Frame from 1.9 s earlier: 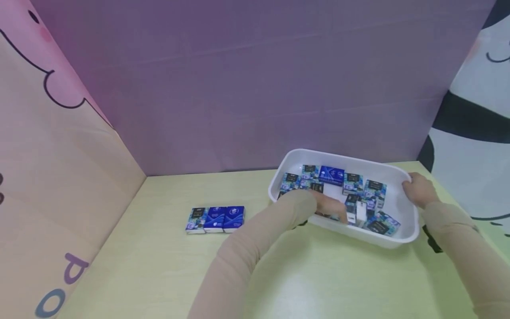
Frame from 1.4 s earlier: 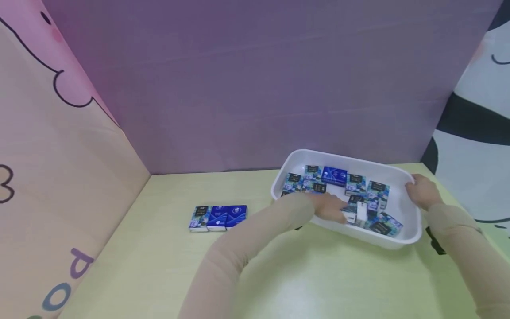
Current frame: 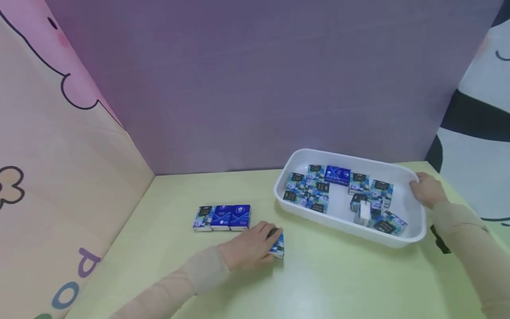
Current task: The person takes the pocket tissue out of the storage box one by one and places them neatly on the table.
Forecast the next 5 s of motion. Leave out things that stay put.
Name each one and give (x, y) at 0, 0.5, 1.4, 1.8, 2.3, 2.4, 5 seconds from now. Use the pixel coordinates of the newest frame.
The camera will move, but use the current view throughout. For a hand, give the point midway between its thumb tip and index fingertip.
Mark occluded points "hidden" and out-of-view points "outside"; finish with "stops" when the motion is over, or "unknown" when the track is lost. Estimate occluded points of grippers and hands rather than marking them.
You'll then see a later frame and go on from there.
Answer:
blue floral pocket tissue pack: (277, 243) (272, 235) (263, 217) (261, 216) (261, 217) hidden hidden
blue floral pocket tissue pack: (365, 212) (365, 212) (365, 212) (365, 212) (365, 212) (365, 212) (355, 219)
left hand: (280, 241) (276, 234) (263, 217) stops

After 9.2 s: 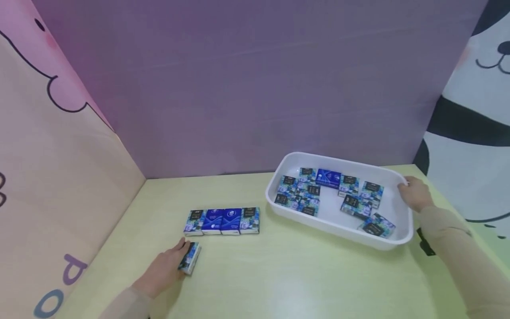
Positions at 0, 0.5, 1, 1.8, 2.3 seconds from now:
blue floral pocket tissue pack: (190, 257) (191, 251) (194, 247) stops
left hand: (188, 258) (188, 252) (190, 249) stops

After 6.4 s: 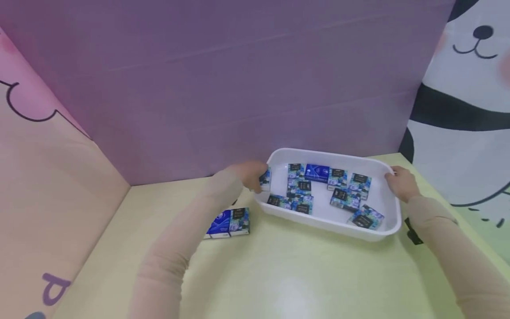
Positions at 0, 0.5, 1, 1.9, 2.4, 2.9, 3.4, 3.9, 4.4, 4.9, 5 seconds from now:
blue floral pocket tissue pack: (265, 179) (239, 207) (214, 253) (205, 265) (197, 260) (194, 255) (195, 252) stops
left hand: (265, 181) (241, 204) (219, 246) (207, 262) (195, 258) (193, 254) (195, 252) (211, 245) (274, 207) (287, 203) (289, 201)

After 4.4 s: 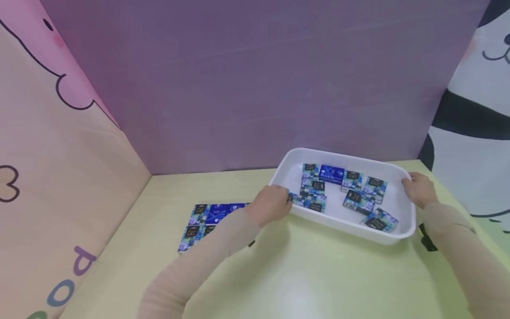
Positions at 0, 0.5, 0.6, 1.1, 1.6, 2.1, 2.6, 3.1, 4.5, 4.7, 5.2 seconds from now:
blue floral pocket tissue pack: (295, 199) hidden hidden hidden hidden hidden (299, 195) (295, 191) (242, 258) (238, 256) (233, 243)
left hand: (287, 203) (299, 201) (302, 198) (308, 207) (302, 204) (302, 203) (301, 199) (297, 191) (245, 260) (242, 257) (236, 246)

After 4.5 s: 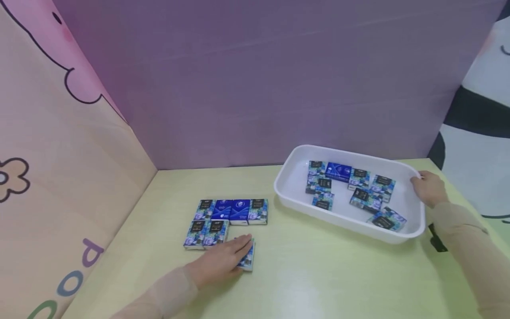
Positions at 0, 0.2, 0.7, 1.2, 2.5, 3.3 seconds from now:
blue floral pocket tissue pack: (246, 254) (243, 252) (238, 239) stops
left hand: (249, 256) (247, 253) (241, 243) (240, 239) (308, 175) unknown

